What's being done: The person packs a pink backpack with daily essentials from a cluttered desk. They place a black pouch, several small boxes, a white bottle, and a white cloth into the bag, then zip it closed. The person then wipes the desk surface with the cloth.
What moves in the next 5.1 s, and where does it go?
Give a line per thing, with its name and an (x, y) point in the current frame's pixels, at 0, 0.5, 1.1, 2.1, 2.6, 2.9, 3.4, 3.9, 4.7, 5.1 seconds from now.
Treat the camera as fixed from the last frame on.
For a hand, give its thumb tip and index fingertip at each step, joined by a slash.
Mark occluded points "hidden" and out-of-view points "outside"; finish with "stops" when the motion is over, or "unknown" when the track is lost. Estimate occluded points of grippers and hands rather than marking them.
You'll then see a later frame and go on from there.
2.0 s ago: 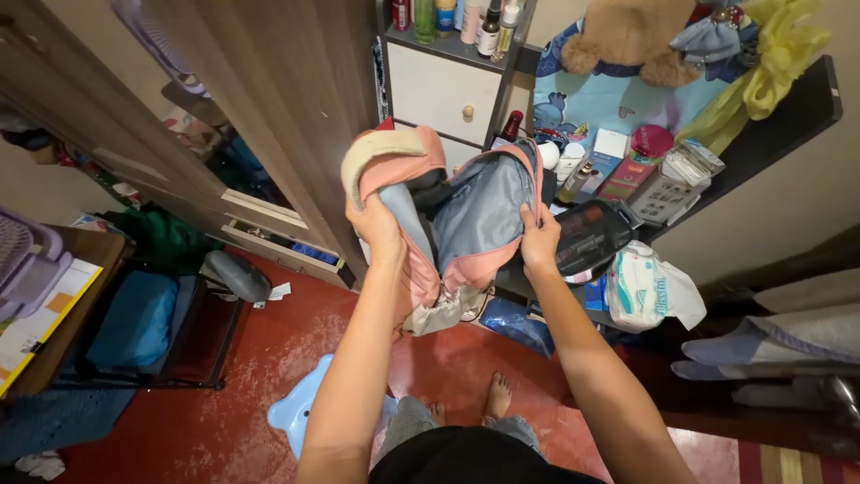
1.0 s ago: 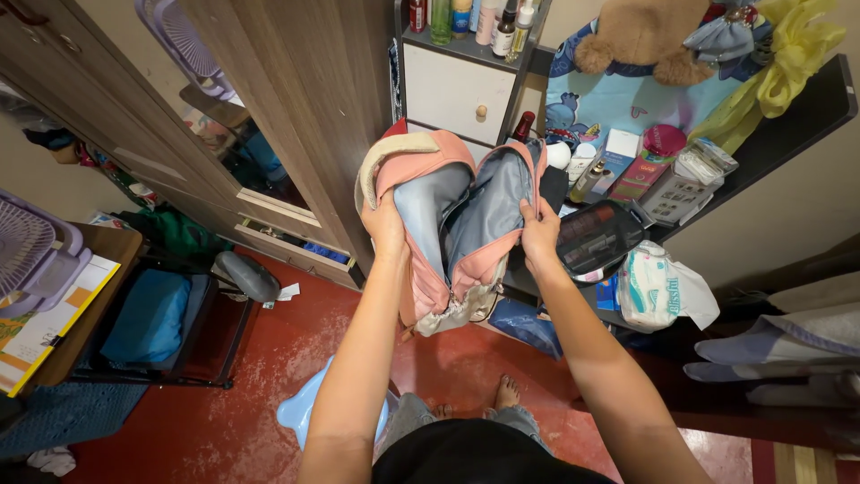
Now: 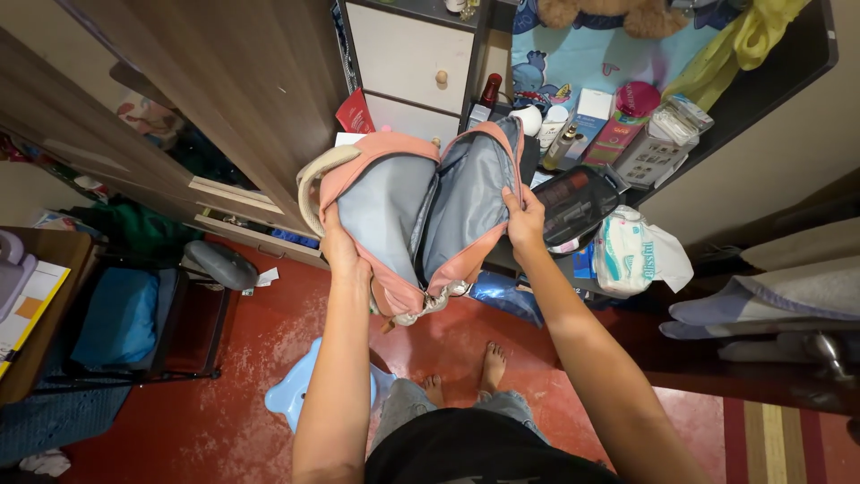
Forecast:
pink backpack with beige straps: (419, 215) (420, 216) (409, 203) (388, 258) (401, 246) (428, 204) (445, 209) (457, 215) (462, 212) (473, 214)
left hand: (331, 200)/(338, 193) (350, 207)/(344, 199) (353, 203)/(353, 188) (331, 273)/(331, 234) (352, 256)/(351, 223) (354, 204)/(349, 181) (402, 215)/(360, 213) (489, 248)/(404, 239) (501, 201)/(443, 186) (565, 227)/(541, 187)
right hand: (505, 189)/(500, 189) (500, 187)/(494, 186) (499, 158)/(495, 163) (488, 125)/(466, 143) (481, 143)/(474, 141) (467, 117)/(460, 114) (455, 151)/(449, 150) (478, 177)/(470, 171) (574, 218)/(579, 215) (561, 177)/(558, 174)

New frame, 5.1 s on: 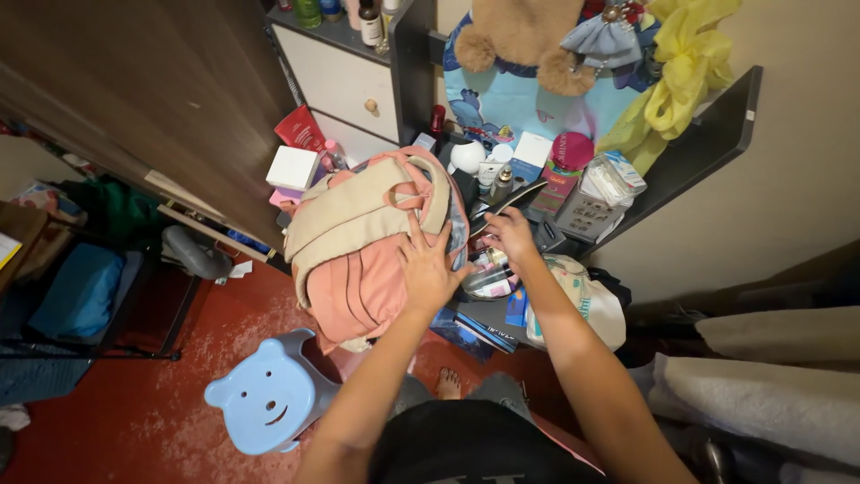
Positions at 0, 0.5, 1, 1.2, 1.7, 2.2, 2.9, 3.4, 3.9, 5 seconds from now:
clear gold-capped bottle: (501, 184) (501, 184) (491, 194) (495, 200) (533, 276) (502, 249) (489, 276) stops
white and teal tube: (488, 173) (488, 173) (488, 173) (488, 173) (488, 173) (488, 173) (488, 173) (488, 173) (484, 179) (492, 261)
left hand: (470, 271)/(449, 226) (457, 244)/(464, 231) (446, 251)/(460, 228) (451, 263)/(476, 241) (465, 287)/(479, 252) (470, 263)/(476, 240) (456, 244)/(460, 231) stops
right hand: (489, 216)/(492, 211) (506, 199)/(508, 195) (493, 197)/(493, 181) (497, 196)/(503, 186) (558, 254)/(554, 256) (537, 230)/(524, 229) (503, 268)/(516, 264) (506, 194)/(500, 193) (487, 183)/(486, 177) (531, 221)/(530, 222)

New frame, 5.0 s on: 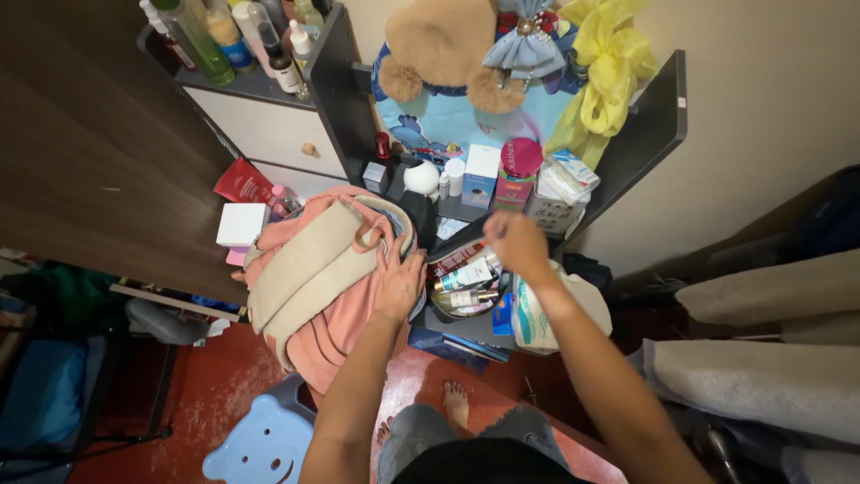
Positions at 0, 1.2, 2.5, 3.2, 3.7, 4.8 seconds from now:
round jar with pink lid: (521, 156) (481, 273) (489, 280) stops
small blue and white packet: (574, 171) (574, 171) (554, 172) (513, 217) (474, 305) (520, 211)
right hand: (491, 229)/(491, 230) (490, 288)/(481, 266) (561, 200)/(563, 159) (524, 240)/(519, 206) (494, 322)/(472, 299) (533, 227)/(529, 210)

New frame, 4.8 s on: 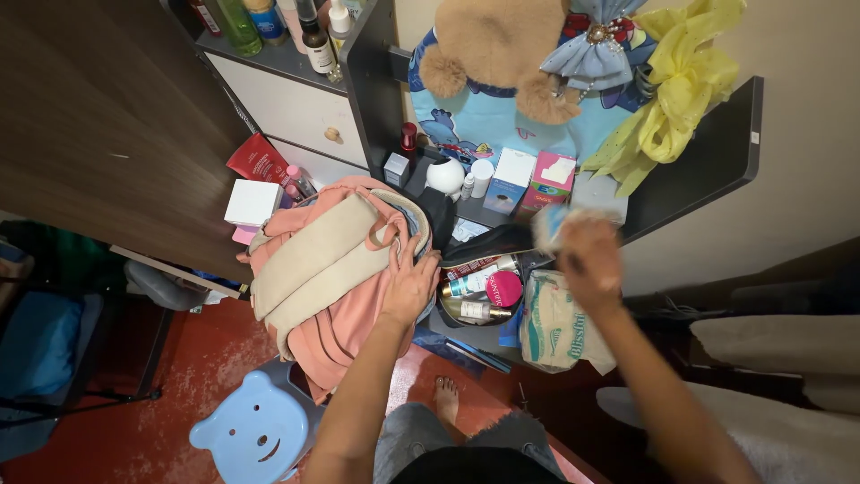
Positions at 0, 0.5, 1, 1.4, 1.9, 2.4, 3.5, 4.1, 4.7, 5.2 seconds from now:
small blue and white packet: (554, 229) (595, 193) (605, 192) stops
slim white bottle: (468, 187) (468, 187) (468, 187) (464, 186) (496, 212) (480, 276) (455, 276) (455, 276) hidden hidden
right hand: (564, 246)/(564, 229) (599, 214)/(589, 190) (484, 208)/(470, 182) (471, 194)/(463, 185) (518, 223)/(522, 208) (499, 272)/(497, 266) (474, 257)/(481, 259) (476, 269)/(465, 255) (486, 312)/(478, 296) (444, 293)/(438, 271)

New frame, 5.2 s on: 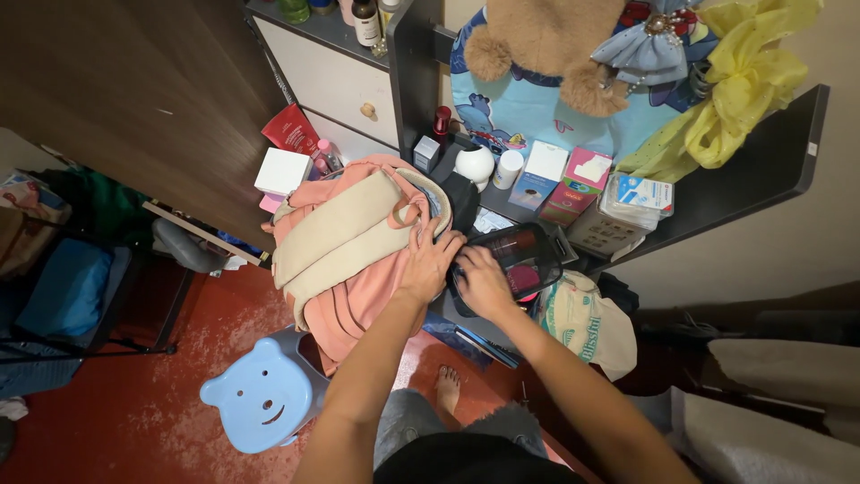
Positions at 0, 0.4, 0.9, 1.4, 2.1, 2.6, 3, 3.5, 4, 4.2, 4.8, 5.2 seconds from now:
black mesh toiletry pouch: (511, 266) (513, 262) (510, 267) (503, 270) (498, 274) (492, 275) (488, 275) (483, 276) (483, 279) (484, 278) (485, 275) (482, 271)
left hand: (444, 260)/(465, 238) (441, 261)/(457, 237) (438, 259)/(454, 243) (457, 269)/(450, 259) (460, 284)/(445, 270) (463, 292)/(444, 269) (449, 285)/(445, 270) (444, 277)/(439, 265) (443, 279)/(439, 267) (441, 276)/(441, 265) (452, 284)/(451, 259) (452, 328)/(463, 297)
right hand: (461, 281)/(458, 258) (448, 263)/(453, 238) (456, 257)/(454, 256) (447, 293)/(448, 278) (451, 298)/(450, 289) (447, 308)/(444, 297) (440, 306)/(440, 297) (468, 353)/(463, 334) (495, 341)/(496, 334) (505, 335)/(505, 329) (513, 316)/(514, 314) (493, 306)/(495, 304)

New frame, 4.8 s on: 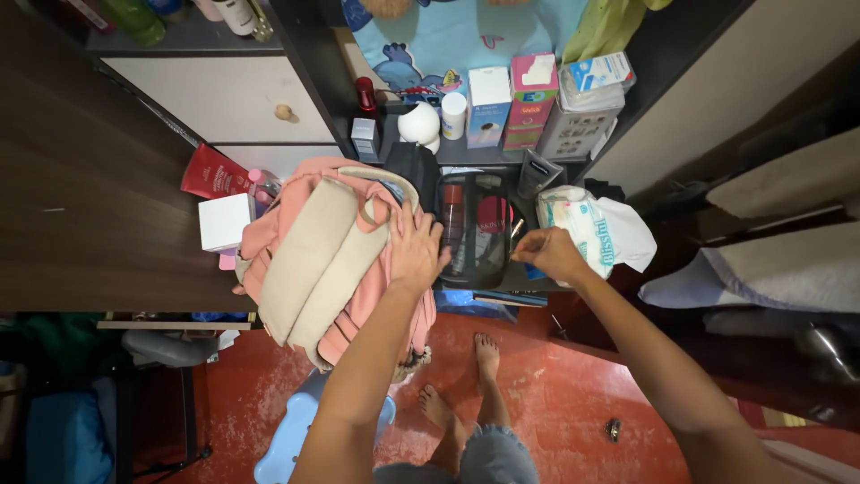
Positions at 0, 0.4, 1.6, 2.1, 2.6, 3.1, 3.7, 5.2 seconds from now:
pink backpack with beige straps: (336, 262) (342, 263) (338, 266) (338, 280) (317, 313) (275, 342) (280, 349) (456, 403)
black mesh toiletry pouch: (476, 229) (471, 226) (467, 225) (470, 227) (491, 237) (375, 266) (299, 307) (423, 380)
round jar with pink lid: (492, 214) (492, 214) (492, 214) (492, 214) (438, 224) (321, 246) hidden hidden
left hand: (448, 252)/(437, 228) (467, 295)/(464, 260) (442, 242)/(442, 216) (367, 228)/(326, 186) (129, 382)/(82, 332) (21, 409)/(25, 381) outside/(11, 366) (71, 300)/(97, 277)
right hand: (520, 256)/(520, 255) (496, 256)/(498, 253) (467, 218)/(485, 197) (460, 223)/(467, 217) (493, 210)/(508, 192) (414, 245)/(390, 197) (267, 323)/(253, 307) (592, 359)/(607, 363)

